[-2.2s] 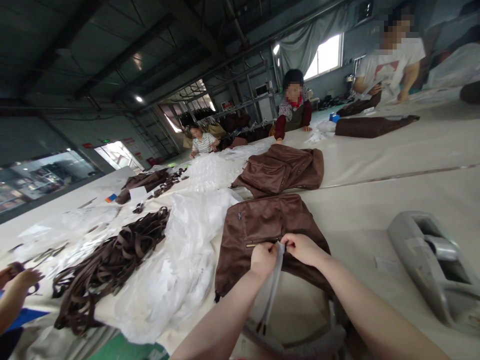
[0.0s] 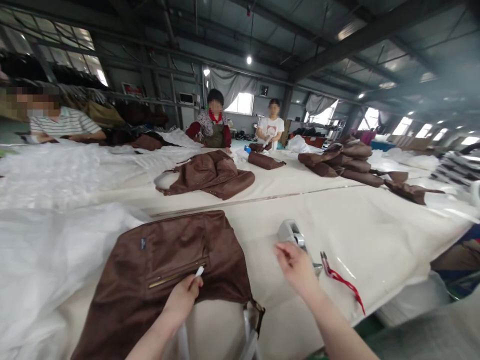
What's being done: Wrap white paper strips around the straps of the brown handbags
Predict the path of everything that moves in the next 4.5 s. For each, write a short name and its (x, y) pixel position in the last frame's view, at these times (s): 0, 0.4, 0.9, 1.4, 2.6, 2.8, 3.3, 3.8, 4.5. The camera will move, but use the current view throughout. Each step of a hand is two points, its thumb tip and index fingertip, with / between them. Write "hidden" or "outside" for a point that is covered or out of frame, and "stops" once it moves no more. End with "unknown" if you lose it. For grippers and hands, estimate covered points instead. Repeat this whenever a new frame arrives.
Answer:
long white paper strip: (197, 277) (198, 276) (197, 277) (186, 338) (180, 344) (182, 347) (191, 354) (202, 280) (182, 356)
piece of clear tape: hidden hidden (319, 269) (315, 264) (201, 280) (199, 282) hidden hidden hidden
left hand: (197, 282)/(200, 289) (198, 281)/(202, 289) (199, 280)/(202, 288) (200, 282)/(203, 292) (198, 286)/(197, 295) (199, 285)/(196, 296) (198, 287)/(203, 287) (196, 291)/(200, 289) (200, 290)/(199, 300)
right hand: (277, 252)/(273, 252) (317, 260)/(313, 263) (324, 278)/(328, 288) (318, 263)/(318, 266) (197, 291)/(200, 293) (199, 290)/(200, 293) (206, 273)/(209, 285) (200, 282)/(205, 290) (197, 287)/(204, 297)

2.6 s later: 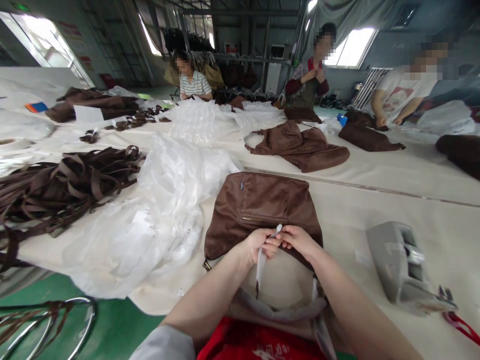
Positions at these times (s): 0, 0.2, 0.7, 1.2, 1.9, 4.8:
long white paper strip: (261, 262) (262, 265) (267, 273) (281, 230) (262, 269) hidden
right hand: (276, 236)/(277, 239) (276, 236)/(276, 239) (286, 228)/(286, 237) (281, 231)/(281, 239) (278, 234)/(279, 243) (313, 163)/(319, 161)

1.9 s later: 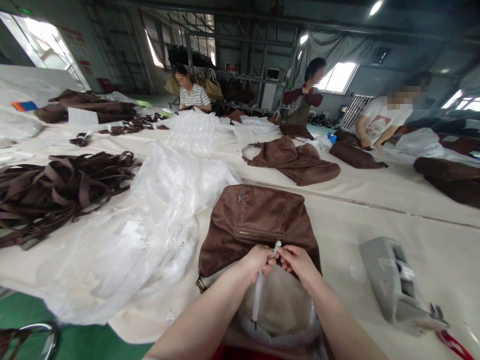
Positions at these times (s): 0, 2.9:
right hand: (276, 248)/(277, 258) (308, 178)/(314, 176)

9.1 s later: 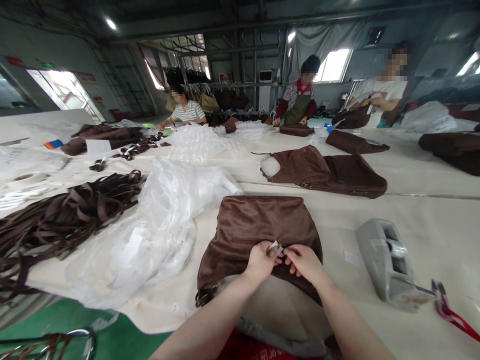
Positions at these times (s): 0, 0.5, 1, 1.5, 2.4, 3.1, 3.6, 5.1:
piece of clear tape: hidden hidden hidden hidden hidden (426, 309) (285, 248) (278, 250)
left hand: (278, 248)/(281, 251) (274, 252)/(281, 250) (274, 248)/(279, 249) (275, 254)/(282, 247) (275, 251)/(278, 254) (276, 250)/(277, 252) (273, 254)/(273, 246) (277, 256)/(279, 263)
right hand: (285, 251)/(282, 256) (280, 247)/(279, 252) (278, 247)/(278, 254) (280, 243)/(280, 250) (424, 289)/(422, 288) (428, 316)/(425, 321) (287, 249)/(287, 256) (282, 253)/(283, 257)

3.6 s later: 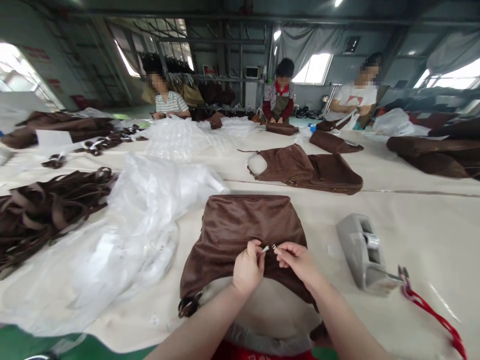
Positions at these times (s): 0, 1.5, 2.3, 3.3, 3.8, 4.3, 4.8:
left hand: (261, 254)/(261, 246) (265, 256)/(267, 263) (262, 261)/(269, 258) (269, 242)/(269, 238) (271, 241)/(271, 239) (272, 239)/(272, 233) (260, 257)/(258, 211)
right hand: (275, 249)/(275, 255) (271, 253)/(272, 256) (267, 250)/(270, 259) (275, 252)/(278, 263) (276, 240)/(271, 245) (279, 249)/(276, 252) (275, 249)/(273, 254)

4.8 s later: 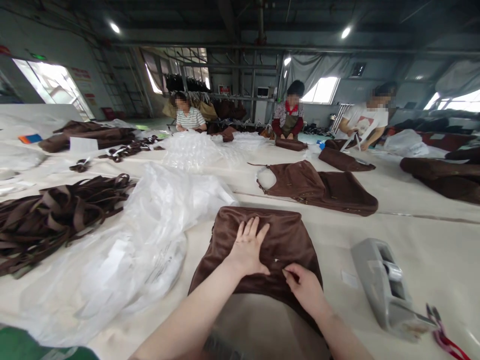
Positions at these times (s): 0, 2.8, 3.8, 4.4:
small white paper piece: hidden (78, 285) (196, 256) (196, 258)
left hand: (270, 278)/(270, 228) (89, 277)/(93, 275) (197, 257)/(197, 260) (197, 260)/(196, 264)
right hand: (286, 271)/(284, 276) (258, 275)/(258, 251) (266, 302)/(255, 275) (269, 258)/(260, 254)

